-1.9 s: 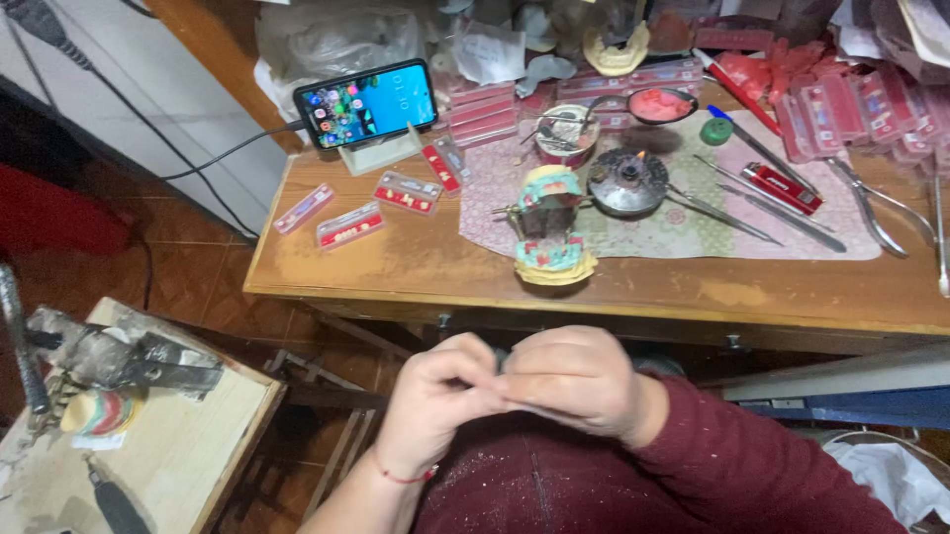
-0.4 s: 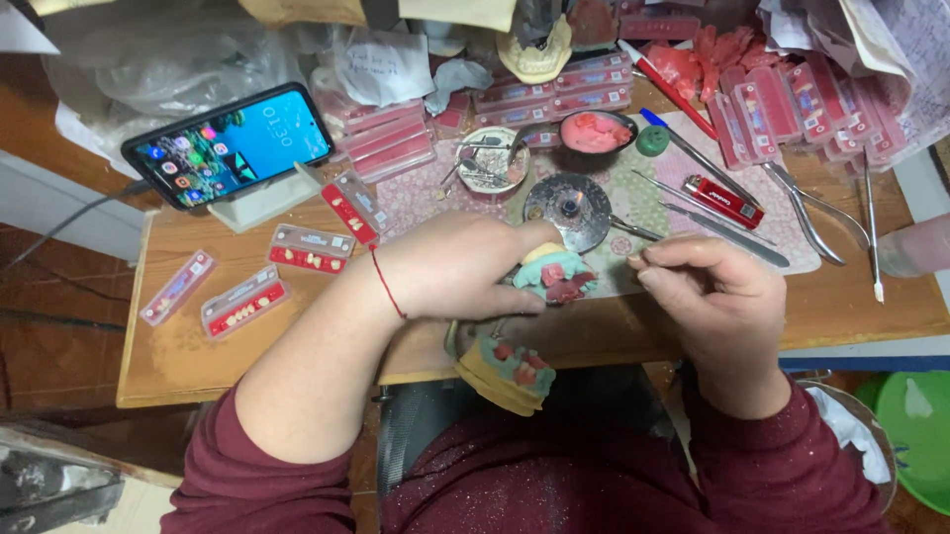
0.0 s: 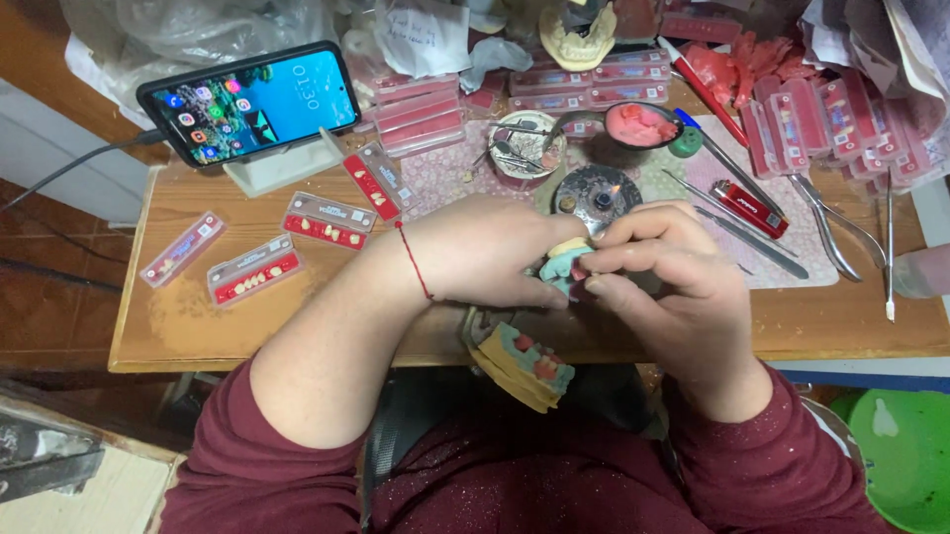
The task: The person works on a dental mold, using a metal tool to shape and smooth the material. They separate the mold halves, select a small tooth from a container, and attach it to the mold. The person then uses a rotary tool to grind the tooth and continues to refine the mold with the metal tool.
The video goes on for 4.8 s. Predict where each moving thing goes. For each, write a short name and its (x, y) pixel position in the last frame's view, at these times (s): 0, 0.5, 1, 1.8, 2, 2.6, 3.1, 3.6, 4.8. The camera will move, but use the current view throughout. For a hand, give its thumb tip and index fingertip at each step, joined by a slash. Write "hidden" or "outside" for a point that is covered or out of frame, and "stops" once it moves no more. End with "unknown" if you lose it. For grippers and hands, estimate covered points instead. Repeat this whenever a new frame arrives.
yellow and teal dental mold on hinged articulator: (537, 314) (538, 318) (536, 316) (536, 311) (536, 311) (536, 295) (577, 296) (603, 310) (620, 309)
left hand: (559, 306)/(569, 255) (558, 307)/(573, 252) (556, 307)/(573, 255) (558, 299)/(565, 247) (557, 300)/(562, 249) (548, 279)/(558, 223) (588, 260)/(621, 203) (582, 249)/(646, 214) (582, 304)/(618, 228)
right hand: (592, 283)/(595, 261) (582, 284)/(587, 265) (582, 283)/(584, 269) (581, 261)/(586, 251) (581, 262)/(583, 251) (621, 310)/(673, 185) (543, 391)/(673, 214) (581, 393)/(630, 215) (565, 377)/(631, 239)

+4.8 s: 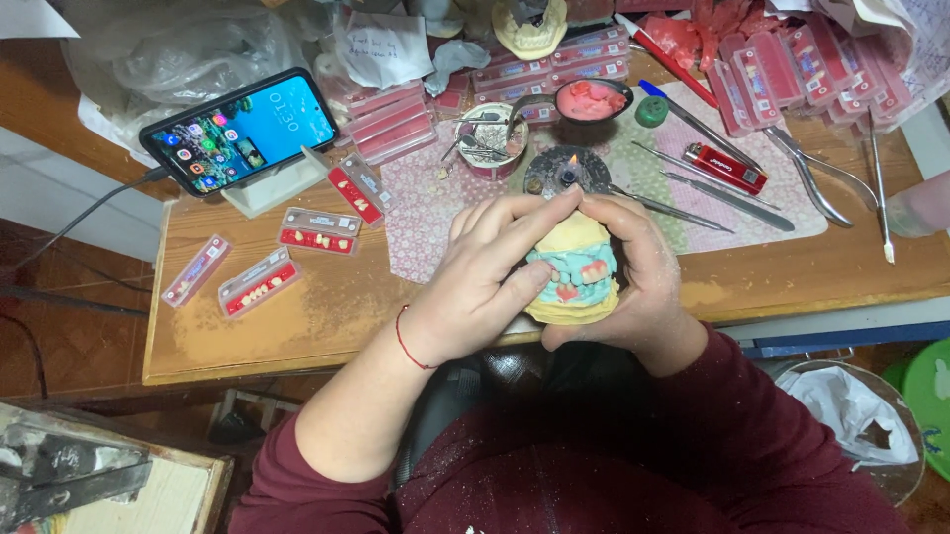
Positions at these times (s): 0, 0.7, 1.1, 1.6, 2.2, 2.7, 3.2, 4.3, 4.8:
yellow and teal dental mold on hinged articulator: (573, 270) (575, 274) (574, 277) (573, 279) (565, 278) (567, 281) (538, 298) (503, 289) (484, 238)
metal wax spatula: (667, 209) (667, 209) (667, 209) (667, 209) (667, 209) (667, 209) (667, 209) (667, 209) (721, 194)
left hand: (546, 271)/(570, 195) (539, 277)/(561, 208) (538, 278)/(561, 213) (538, 281)/(561, 218) (522, 277)/(553, 214) (555, 332)/(556, 218) (512, 331)/(536, 256) (546, 310)/(461, 241) (528, 264)/(434, 188)
right hand: (545, 344)/(591, 205) (536, 342)/(588, 210) (532, 339)/(585, 211) (526, 337)/(584, 214) (531, 345)/(577, 215) (565, 359)/(581, 211) (541, 352)/(542, 234) (659, 251)/(676, 214) (710, 234)/(689, 216)

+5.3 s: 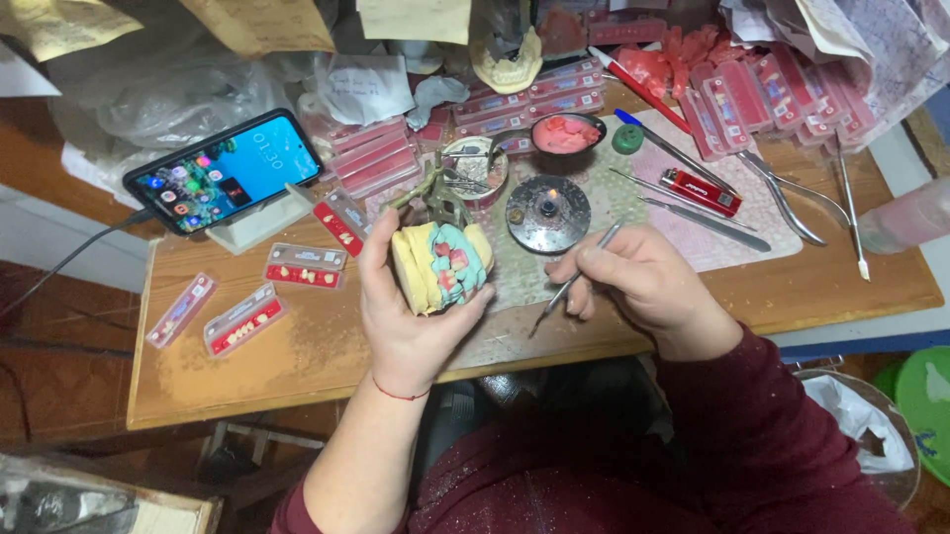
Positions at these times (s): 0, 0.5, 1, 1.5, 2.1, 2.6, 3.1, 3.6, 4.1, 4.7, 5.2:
yellow and teal dental mold on hinged articulator: (441, 261) (447, 264) (451, 260) (460, 260) (467, 268) stops
metal wax spatula: (577, 276) (595, 250) (618, 228) (651, 171) (643, 176) (651, 176) (650, 172) (650, 171) (651, 173) (648, 174) (653, 164)
round metal alcohol burner: (548, 214) (550, 184) (560, 179) stops
left hand: (490, 288)/(390, 213) (496, 296)/(398, 217) (498, 294)/(405, 214) (502, 291)/(419, 212) (503, 292)/(427, 223) (510, 297)/(438, 220) stops
right hand: (587, 247)/(564, 271) (605, 222)/(587, 255) (623, 204)/(595, 237) (660, 158)/(631, 161) (661, 158)/(633, 160) (669, 156)/(638, 162) (671, 154)/(634, 158) (671, 153)/(633, 160) (671, 153)/(632, 158) (671, 153)/(633, 160) (674, 151)/(648, 151)

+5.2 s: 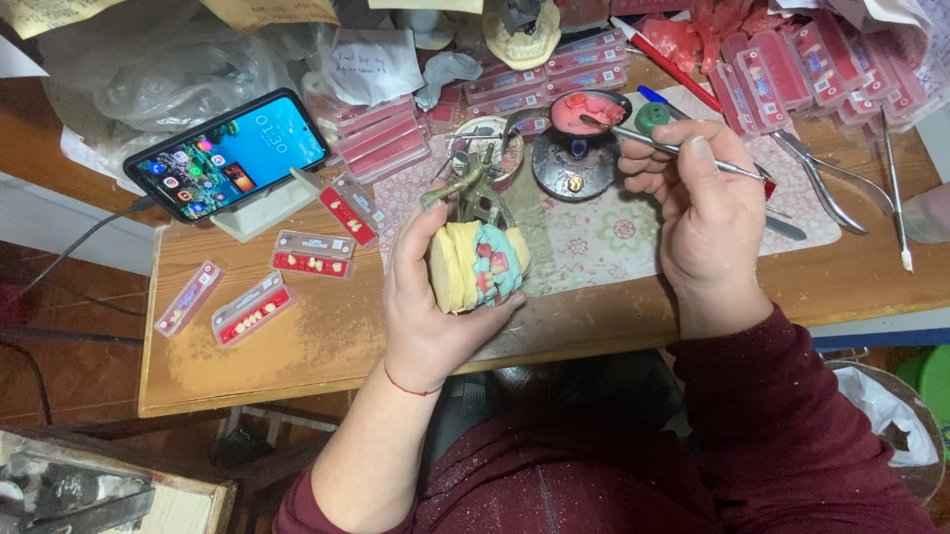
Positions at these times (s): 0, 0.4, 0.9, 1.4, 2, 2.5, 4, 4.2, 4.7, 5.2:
metal wax spatula: (677, 150) (679, 152) (673, 153) (675, 148) (670, 158) (669, 162) (611, 244) (610, 253) stops
right hand: (701, 135)/(671, 135) (693, 139)/(667, 136) (694, 138)/(663, 139) (709, 128)/(664, 133) (696, 135)/(653, 143) (705, 140)/(660, 148) (642, 229)/(613, 242) (639, 242)/(612, 252) (641, 253)/(620, 260) (643, 249)/(614, 256)

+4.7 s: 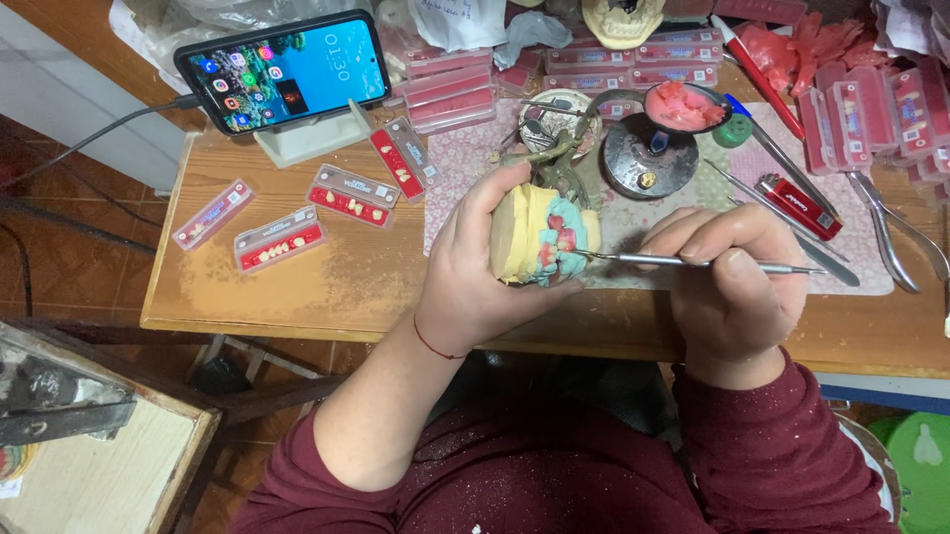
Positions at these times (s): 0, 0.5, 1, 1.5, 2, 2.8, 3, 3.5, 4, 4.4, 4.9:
metal wax spatula: (698, 263) (699, 256) (693, 263) (694, 273) (699, 271) (699, 269) (697, 272) (698, 273) (694, 271) (709, 265) (795, 166)
right hand: (736, 261)/(701, 265) (737, 258)/(695, 260) (728, 266)/(686, 263) (727, 279)/(687, 273) (731, 276)/(690, 275) (736, 276)/(690, 271) (733, 281)/(691, 276) (732, 281)/(690, 276) (733, 286)/(672, 273) (755, 281)/(693, 264) (824, 159)/(783, 158)

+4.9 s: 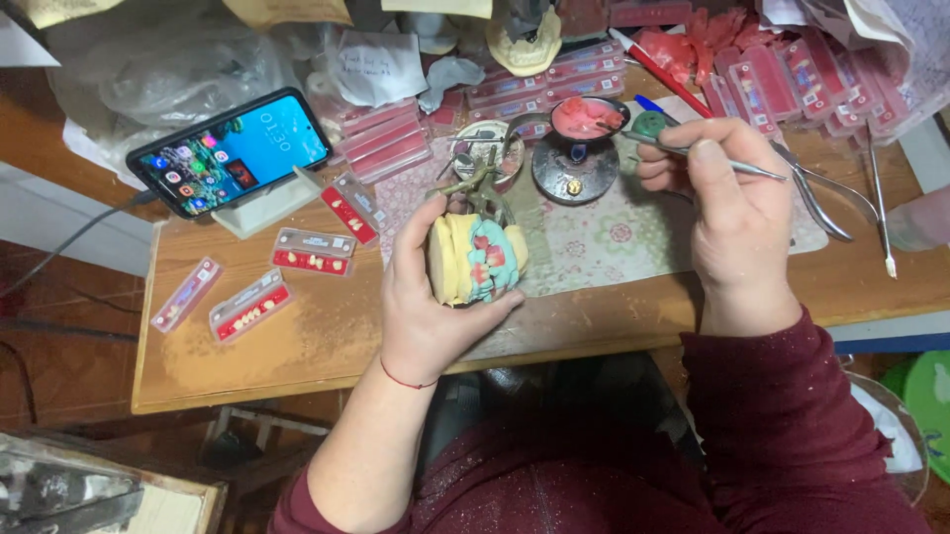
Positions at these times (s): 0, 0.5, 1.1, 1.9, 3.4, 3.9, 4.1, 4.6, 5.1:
yellow and teal dental mold on hinged articulator: (475, 254) (475, 250) (476, 251) (475, 256) (481, 265) (526, 276) (537, 299) (531, 342) (519, 318)
metal wax spatula: (687, 151) (702, 163) (673, 223) (674, 231) (600, 276) (611, 264) (615, 264) (589, 286) (594, 282)
left hand: (519, 292)/(440, 199) (518, 290)/(435, 196) (520, 293)/(434, 199) (521, 297)/(436, 202) (526, 292)/(433, 220) (548, 344)/(468, 271) (520, 392)/(461, 314) (476, 358)/(482, 240) (486, 329)/(503, 235)
right hand: (707, 141)/(678, 146) (723, 147)/(685, 159) (684, 207)/(655, 217) (683, 212)/(657, 225) (550, 311)/(586, 287) (535, 339)/(598, 273) (554, 354)/(602, 275) (547, 384)/(590, 308) (559, 348)/(587, 287)

